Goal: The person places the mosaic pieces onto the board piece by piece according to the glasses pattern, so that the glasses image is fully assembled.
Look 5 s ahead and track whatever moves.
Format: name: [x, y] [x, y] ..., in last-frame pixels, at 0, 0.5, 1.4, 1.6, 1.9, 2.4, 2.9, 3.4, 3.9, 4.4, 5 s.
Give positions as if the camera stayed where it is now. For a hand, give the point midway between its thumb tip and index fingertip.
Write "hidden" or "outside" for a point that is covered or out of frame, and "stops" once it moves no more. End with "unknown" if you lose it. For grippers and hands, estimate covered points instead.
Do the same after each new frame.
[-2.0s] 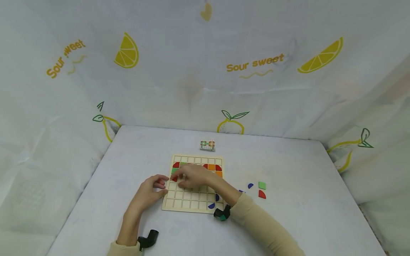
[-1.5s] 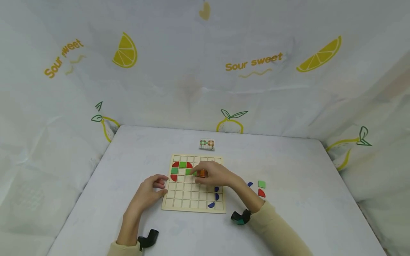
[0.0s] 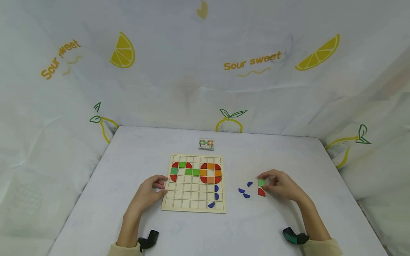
green square tile: [261, 183] [260, 182] [216, 172] [206, 172] [192, 175] [181, 179] stops
right hand: [266, 185] [265, 185] [221, 174] [210, 174] [196, 177] [184, 180] [184, 180] [190, 178] [213, 175] [238, 179] [262, 193]

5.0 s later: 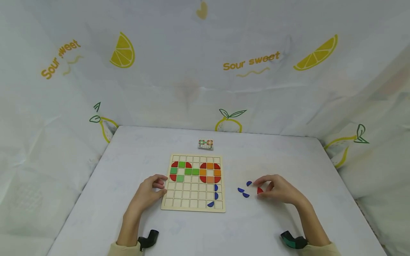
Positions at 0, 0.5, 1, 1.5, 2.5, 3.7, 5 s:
red quarter-circle tile: [260, 191] [261, 193] [262, 193] [249, 184] [197, 175] [186, 179] [187, 178]
right hand: [261, 192] [265, 195] [267, 196] [255, 187] [201, 178] [190, 180] [220, 174]

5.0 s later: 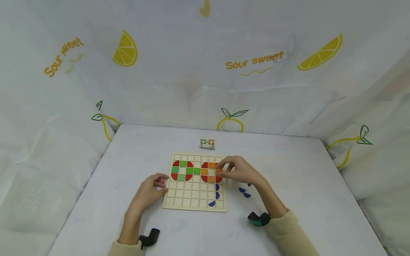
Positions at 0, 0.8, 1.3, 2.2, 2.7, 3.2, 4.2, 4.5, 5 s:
blue semicircle tile: [249, 185] [249, 185] [251, 184] [241, 178] [215, 175] [191, 177] [174, 184] stops
right hand: [221, 174] [255, 184] [255, 186] [245, 181] [219, 177] [193, 179] [178, 184] [179, 184] [185, 183]

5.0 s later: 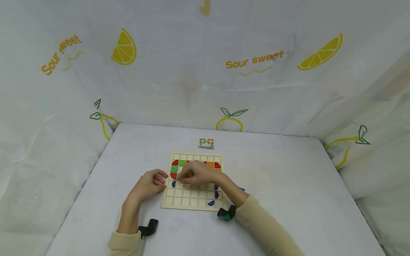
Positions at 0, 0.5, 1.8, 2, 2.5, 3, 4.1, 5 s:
blue semicircle tile: [242, 189] [242, 189] [240, 187] [240, 185] [240, 186] [241, 185] [230, 178] [191, 178]
right hand: [184, 182] [208, 179] [243, 189] [244, 188] [245, 189] [246, 187] [235, 180] [194, 181]

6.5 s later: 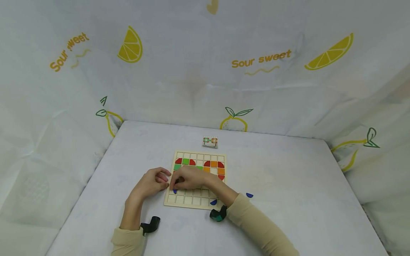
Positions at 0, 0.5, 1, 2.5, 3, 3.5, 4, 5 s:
blue semicircle tile: [250, 195] [250, 195] hidden [249, 196] [250, 197] [240, 191] [213, 188] [179, 199]
right hand: [176, 190] [180, 188] [195, 187] [253, 199] [256, 201] [244, 194] [217, 192] [182, 202]

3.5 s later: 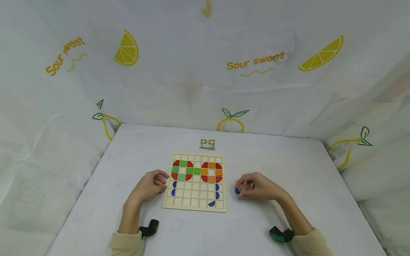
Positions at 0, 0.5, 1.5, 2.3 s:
blue semicircle tile: [238, 191] [211, 189] [177, 201] hidden
right hand: [242, 195] [215, 193] [180, 204] unknown

